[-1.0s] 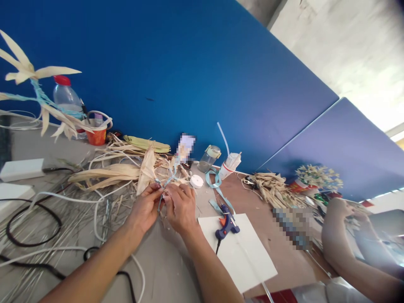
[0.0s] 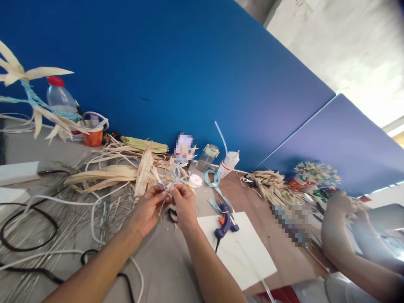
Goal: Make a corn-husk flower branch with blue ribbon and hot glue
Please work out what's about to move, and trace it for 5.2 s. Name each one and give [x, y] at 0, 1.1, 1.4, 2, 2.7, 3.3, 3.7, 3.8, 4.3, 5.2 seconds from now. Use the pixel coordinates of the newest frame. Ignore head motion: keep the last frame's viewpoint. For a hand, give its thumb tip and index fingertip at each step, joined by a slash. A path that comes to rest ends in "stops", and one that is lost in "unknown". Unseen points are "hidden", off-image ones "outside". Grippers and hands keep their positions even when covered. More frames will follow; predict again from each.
corn-husk flower branch with blue-wrapped stem: [175, 176] [188, 176] [187, 177] [184, 178] [187, 177] [186, 178] [186, 177] [186, 177] [176, 175] [183, 176]
left hand: [169, 193]/[163, 189] [173, 193]/[173, 196] [178, 199]/[174, 202] [174, 197]/[175, 203] [177, 196]/[174, 197] [177, 197]/[176, 198] [181, 203]/[177, 203] [181, 202]/[176, 203] [176, 197]/[173, 196] [177, 200]/[177, 199]
right hand: [171, 187]/[172, 190] [182, 184]/[183, 192] [181, 185]/[182, 192] [179, 185]/[181, 192] [182, 185]/[185, 192] [182, 185]/[182, 191] [182, 185]/[183, 192] [182, 185]/[183, 192] [171, 194]/[171, 192] [179, 186]/[178, 189]

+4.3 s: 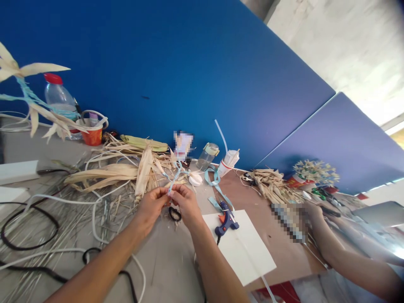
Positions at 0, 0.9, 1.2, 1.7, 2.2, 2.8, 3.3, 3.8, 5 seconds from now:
corn-husk flower branch with blue-wrapped stem: [177, 173] [184, 175] [176, 172] [181, 173] [182, 174] [182, 174] [179, 173] [186, 173] [193, 177]
left hand: [177, 195]/[174, 194] [178, 198]/[178, 197] [174, 193]/[172, 190] [176, 195]/[175, 194] [172, 190]/[169, 191] [174, 192]/[173, 189] [167, 195]/[171, 199] [170, 194]/[171, 193] [176, 197]/[174, 201]
right hand: [172, 192]/[172, 191] [180, 184]/[179, 187] [179, 190]/[178, 185] [180, 184]/[175, 187] [176, 187]/[176, 188] [175, 188]/[173, 187] [171, 192]/[170, 192] [177, 187]/[177, 189] [180, 186]/[183, 193]

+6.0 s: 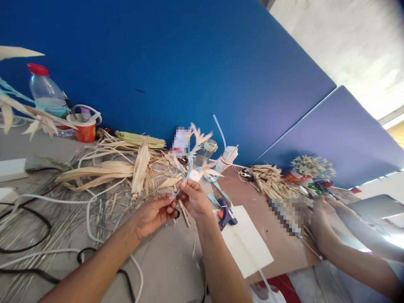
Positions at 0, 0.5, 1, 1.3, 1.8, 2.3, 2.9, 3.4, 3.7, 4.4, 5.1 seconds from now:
corn-husk flower branch with blue-wrapped stem: [189, 164] [182, 165] [173, 160] [174, 162] [159, 164] [155, 166] [158, 167] [173, 170] [175, 173] [174, 173] [168, 171]
left hand: [176, 197]/[174, 201] [178, 199]/[177, 203] [175, 192]/[174, 199] [169, 187]/[169, 187] [170, 188]/[170, 188] [170, 190]/[167, 191] [170, 191]/[167, 190] [174, 196]/[174, 196] [175, 197]/[174, 193] [175, 200]/[171, 197] [173, 194]/[170, 190]
right hand: [180, 184]/[181, 189] [181, 183]/[172, 187] [171, 187]/[174, 190] [172, 188]/[175, 192] [164, 196]/[168, 197] [164, 194]/[167, 197] [190, 190]/[191, 183] [183, 167]/[179, 176] [177, 170]/[181, 175] [179, 179]/[176, 181] [175, 179]/[170, 180]

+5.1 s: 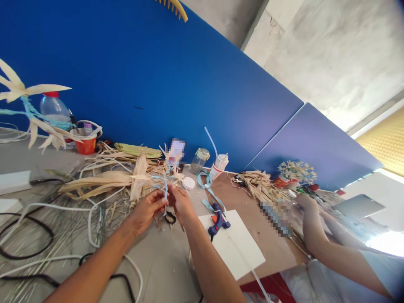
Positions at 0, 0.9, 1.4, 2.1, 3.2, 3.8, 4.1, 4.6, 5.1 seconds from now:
corn-husk flower branch with blue-wrapped stem: [165, 178] [169, 176] [171, 179] [168, 179] [155, 172] [157, 173] [156, 173] [157, 173] [161, 173]
left hand: [170, 199]/[167, 196] [173, 203]/[169, 199] [171, 201]/[168, 197] [167, 200]/[166, 195] [162, 194]/[161, 190] stops
right hand: [171, 186]/[166, 187] [178, 184]/[174, 177] [176, 184]/[175, 184] [179, 179]/[177, 181] [190, 188]/[191, 178] [168, 203]/[166, 208] [164, 213]/[161, 214] [162, 213]/[162, 214] [164, 210]/[162, 212]

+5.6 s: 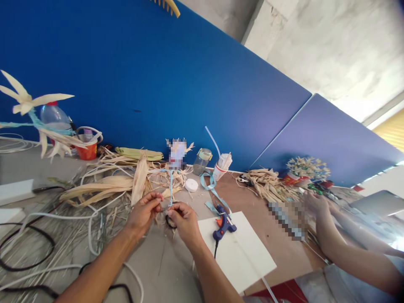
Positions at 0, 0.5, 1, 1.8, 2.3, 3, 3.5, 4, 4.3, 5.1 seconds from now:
corn-husk flower branch with blue-wrapped stem: [171, 176] [172, 174] [171, 175] [155, 177] [156, 186] [152, 180] [152, 178] [155, 180] stops
blue hot glue gun: [224, 224] [224, 224] [224, 224] [224, 224] [224, 224] [224, 224] [224, 224] [222, 220] [227, 218] [193, 228]
loose light blue ribbon: [210, 186] [210, 186] [210, 186] [210, 186] [210, 186] [210, 186] [210, 186] [210, 186] [210, 186] [192, 201]
left hand: [164, 199]/[161, 197] [166, 199]/[169, 198] [169, 203]/[169, 200] [167, 201]/[164, 204] [166, 198]/[165, 205] [164, 197]/[164, 197] [165, 199]/[164, 197] [168, 201]/[166, 200] [167, 201]/[165, 201] unknown
right hand: [169, 212]/[169, 213] [169, 211]/[170, 214] [168, 211]/[168, 215] [164, 213]/[167, 214] [166, 213]/[169, 218] [171, 211]/[171, 217] [210, 207]/[209, 214] [219, 219]/[224, 229] [227, 220]/[226, 231] [202, 228]/[189, 233]

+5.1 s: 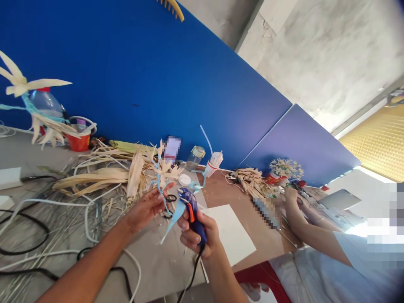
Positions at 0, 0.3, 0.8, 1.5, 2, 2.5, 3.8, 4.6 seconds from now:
corn-husk flower branch with blue-wrapped stem: [156, 173] [157, 173] [156, 173] [148, 170] [152, 170] [139, 163] stops
blue hot glue gun: [191, 210] [168, 203] [209, 188] [215, 163] [198, 192] [187, 195] [185, 195] [202, 188]
loose light blue ribbon: [188, 190] [187, 190] [180, 203] [185, 189] [190, 180] stops
right hand: [198, 211]/[186, 217] [185, 209]/[175, 216] [213, 193]/[206, 192] [209, 170]/[210, 167] [192, 208]/[189, 202] [180, 214]/[181, 211] [180, 214]/[182, 211] [200, 201]/[198, 195]

